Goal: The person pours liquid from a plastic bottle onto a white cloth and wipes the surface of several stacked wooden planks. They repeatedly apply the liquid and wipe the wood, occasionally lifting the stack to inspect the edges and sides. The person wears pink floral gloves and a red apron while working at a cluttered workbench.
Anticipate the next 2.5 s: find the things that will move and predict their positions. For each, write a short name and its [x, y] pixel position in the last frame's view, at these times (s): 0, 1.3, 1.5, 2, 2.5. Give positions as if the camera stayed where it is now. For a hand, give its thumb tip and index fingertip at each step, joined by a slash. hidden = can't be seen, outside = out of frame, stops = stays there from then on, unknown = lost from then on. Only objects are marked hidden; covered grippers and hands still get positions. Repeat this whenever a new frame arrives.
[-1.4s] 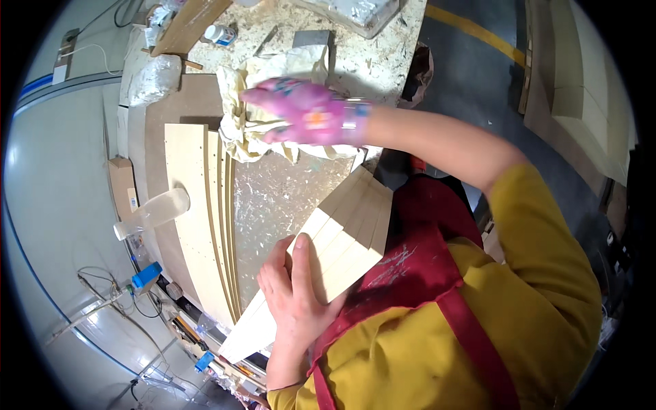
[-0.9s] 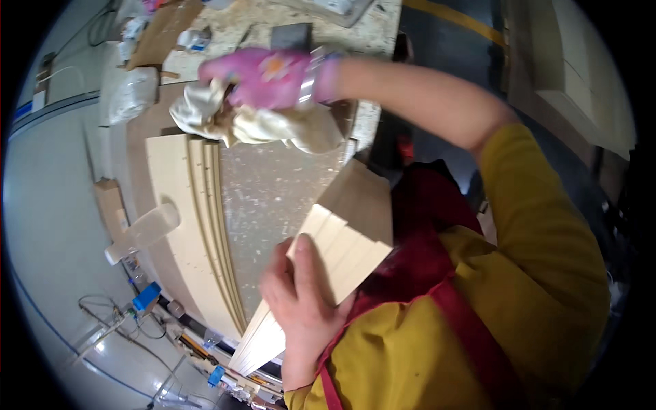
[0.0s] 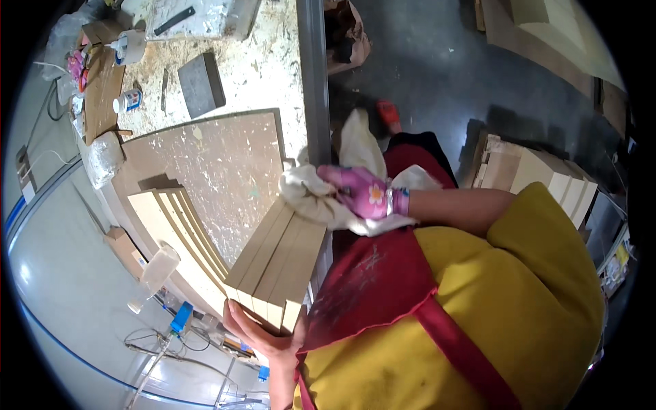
white cloth: [333, 205] [314, 196] [364, 169] [333, 170] [180, 239]
stack of wooden planks: [275, 266] [276, 269] [281, 261] [286, 267] [266, 303]
left hand: [300, 310]/[228, 300] [306, 309]/[235, 301] [306, 309]/[234, 302] [312, 312]/[238, 304] [303, 301]/[238, 284]
right hand: [329, 192]/[313, 171] [318, 178]/[312, 174] [345, 149]/[347, 151] [319, 151]/[333, 146] [295, 287]/[210, 231]

